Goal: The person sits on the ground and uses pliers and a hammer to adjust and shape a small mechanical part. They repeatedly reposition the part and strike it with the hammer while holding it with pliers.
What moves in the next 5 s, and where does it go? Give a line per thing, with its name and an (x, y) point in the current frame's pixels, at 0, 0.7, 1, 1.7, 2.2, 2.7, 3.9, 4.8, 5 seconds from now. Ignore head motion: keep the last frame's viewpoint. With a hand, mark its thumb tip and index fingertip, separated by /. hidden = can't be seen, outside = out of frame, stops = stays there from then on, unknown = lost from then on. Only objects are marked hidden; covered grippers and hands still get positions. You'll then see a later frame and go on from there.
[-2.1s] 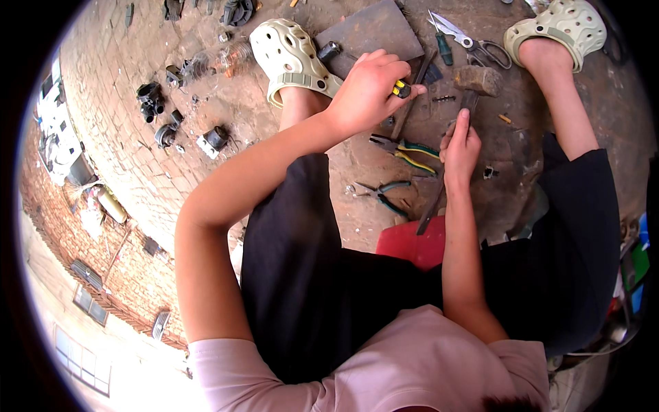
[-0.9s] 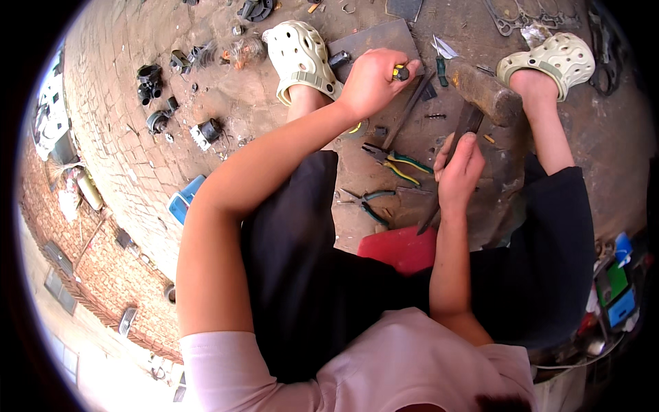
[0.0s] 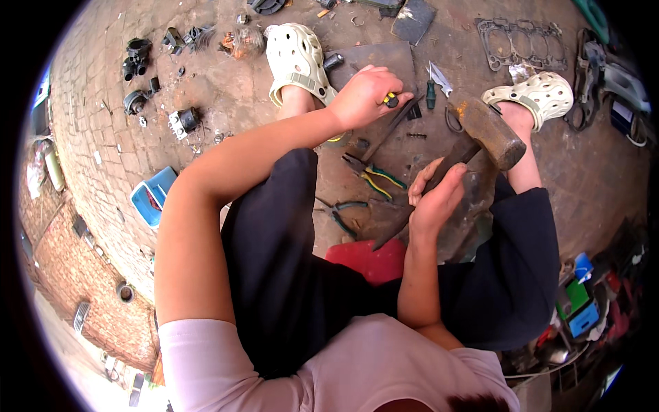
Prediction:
yellow and black screwdriver: (389, 100) (349, 72) (357, 76) (345, 59) (349, 66) (354, 63) (389, 121) (399, 127) (402, 124)
small sledgehammer: (468, 147) (460, 142) (458, 144) (453, 142) (440, 143) stops
left hand: (410, 100)/(390, 97) (343, 82)/(340, 66) (350, 82)/(353, 68) (335, 69)/(353, 57) (346, 71)/(351, 56) (348, 79)/(351, 54) (384, 116)/(398, 108) (412, 136)/(405, 122) (413, 133)/(411, 118)
right hand: (465, 163)/(430, 172) (455, 153)/(431, 174) (452, 152)/(427, 174) (448, 145)/(424, 163) (432, 147)/(412, 165) stops

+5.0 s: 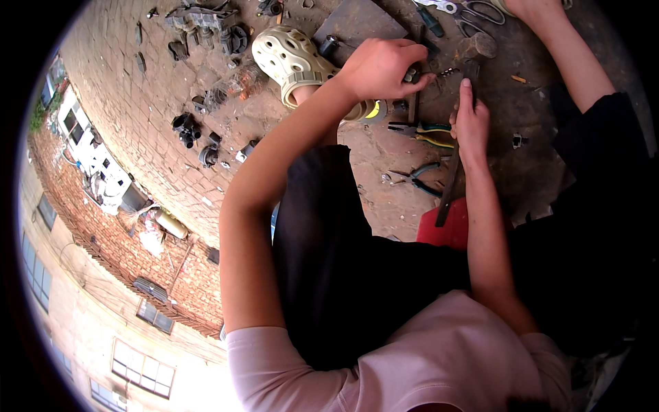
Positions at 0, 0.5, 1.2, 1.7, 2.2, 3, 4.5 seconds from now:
yellow and black screwdriver: (411, 74) (406, 65) (396, 75) (301, 79) (308, 83) (320, 88) (309, 79)
small sledgehammer: (472, 70) (471, 71) (469, 71) (470, 71) (467, 72) (468, 71) (345, 156)
left hand: (429, 77)/(416, 62) (426, 66)/(410, 55) (413, 72)/(400, 64) (327, 65)/(318, 63) (330, 68)/(320, 67) (337, 75)/(332, 72) (332, 68)/(317, 71)
right hand: (463, 80)/(457, 111) (463, 81)/(454, 110) (461, 80)/(454, 109) (460, 81)/(450, 112) (458, 81)/(448, 113) (458, 80)/(448, 112) (356, 190)/(375, 177)

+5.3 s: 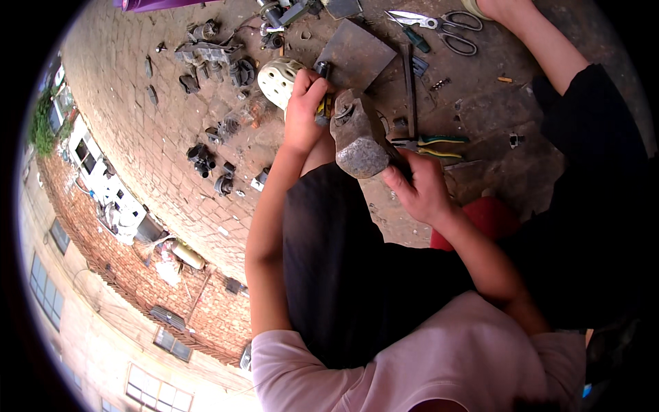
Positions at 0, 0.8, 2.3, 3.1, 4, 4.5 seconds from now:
yellow and black screwdriver: (323, 107) (319, 106) (317, 91) (315, 83) (325, 66) (284, 352)
small sledgehammer: (371, 141) (364, 142) (341, 161) (409, 89) (467, 98) (467, 98)
dark cylindrical metal part: (322, 70) (322, 70) (322, 70) (322, 70) (361, 64) (334, 391)
left hand: (332, 98)/(331, 91) (338, 90)/(324, 91) (332, 76)/(317, 84) (307, 71)/(302, 69) (359, 71)/(362, 44) (341, 397)/(352, 314)
right hand: (379, 169)/(387, 169) (374, 172)/(384, 168) (356, 191)/(373, 180) (404, 119)/(422, 132) (432, 152)/(440, 138) (427, 152)/(432, 138)

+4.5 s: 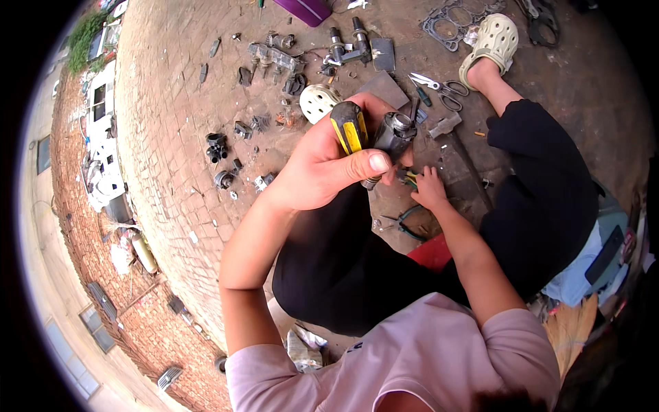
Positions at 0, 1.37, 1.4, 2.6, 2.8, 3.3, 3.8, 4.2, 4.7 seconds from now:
yellow and black screwdriver: (352, 132) (362, 386) (364, 385) (333, 380) (386, 348) (401, 341) (427, 311) (434, 335) (432, 340)
dark cylindrical metal part: (391, 141) (400, 361) (401, 362) (369, 367) (403, 318) (379, 305) (355, 292) (331, 328) (335, 327)
green and yellow pliers: (410, 177) outside outside outside outside (445, 407) (443, 338) (447, 360) (439, 364)
left hand: (390, 163)/(399, 123) (399, 388)/(394, 357) (401, 387)/(395, 357) (362, 381)/(368, 351) (402, 328)/(385, 322) (403, 307)/(393, 298) (345, 294)/(336, 287) (337, 353)/(348, 306) (369, 356)/(351, 310)
right hand: (414, 192)/(420, 182) (416, 364)/(425, 359) (416, 366)/(426, 361) (426, 367)/(426, 354) (413, 356)/(427, 338) (440, 339)/(456, 315) (455, 306)/(459, 287) (454, 331)/(464, 298) (453, 337)/(461, 308)

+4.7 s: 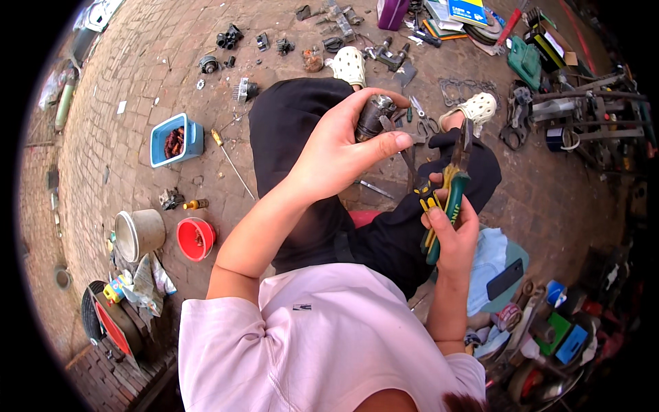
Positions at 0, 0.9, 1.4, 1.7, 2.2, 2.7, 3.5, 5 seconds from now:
yellow and black screwdriver: (424, 192) (435, 183) (436, 181) (433, 181) (386, 204) stops
green and yellow pliers: (455, 177) (485, 181) (485, 182) (475, 176) (438, 173) (417, 189) stops
left hand: (410, 139)/(405, 103) (411, 129)/(402, 126) (411, 131)/(393, 134) (406, 129)/(397, 132) (382, 134)/(388, 100) (381, 141)/(396, 101) (385, 139)/(399, 101) (381, 139)/(390, 102)
right hand: (431, 210)/(433, 194) (437, 205)/(450, 193) (438, 201)/(453, 190) (438, 199)/(448, 186) (420, 201)/(419, 197) (403, 225)/(402, 222) (405, 218)/(407, 215) (403, 222)/(401, 208)

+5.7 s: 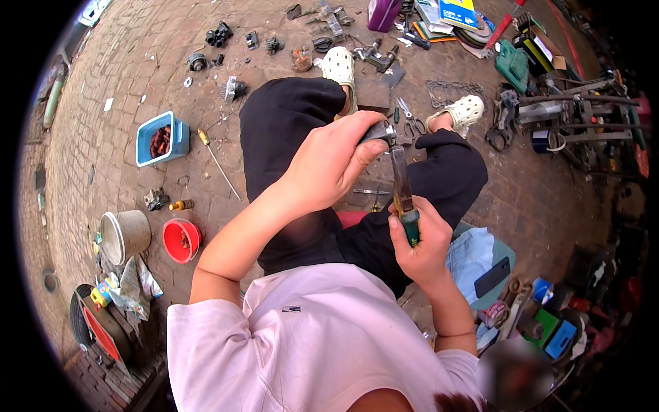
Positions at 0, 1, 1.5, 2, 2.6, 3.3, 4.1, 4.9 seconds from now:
dark cylindrical metal part: (378, 134) (386, 124) (378, 129) (381, 129) (382, 127) (382, 125) (381, 159) (397, 140)
green and yellow pliers: (406, 204) (413, 190) (411, 187) (405, 186) (413, 190) (405, 187) (408, 211) (415, 202)
left hand: (384, 146)/(381, 120) (396, 137)/(385, 115) (415, 159)/(396, 129) (418, 151)/(395, 128) (410, 162)/(389, 130) (393, 127)/(374, 116) (389, 183)/(376, 170) (405, 141)/(386, 131)
right hand: (391, 220)/(396, 212) (393, 214)/(403, 202) (397, 201)/(407, 192) (385, 226)/(387, 215) (398, 220)/(412, 199) (385, 204)/(398, 204) (401, 229)/(411, 214) (398, 221)/(412, 209)

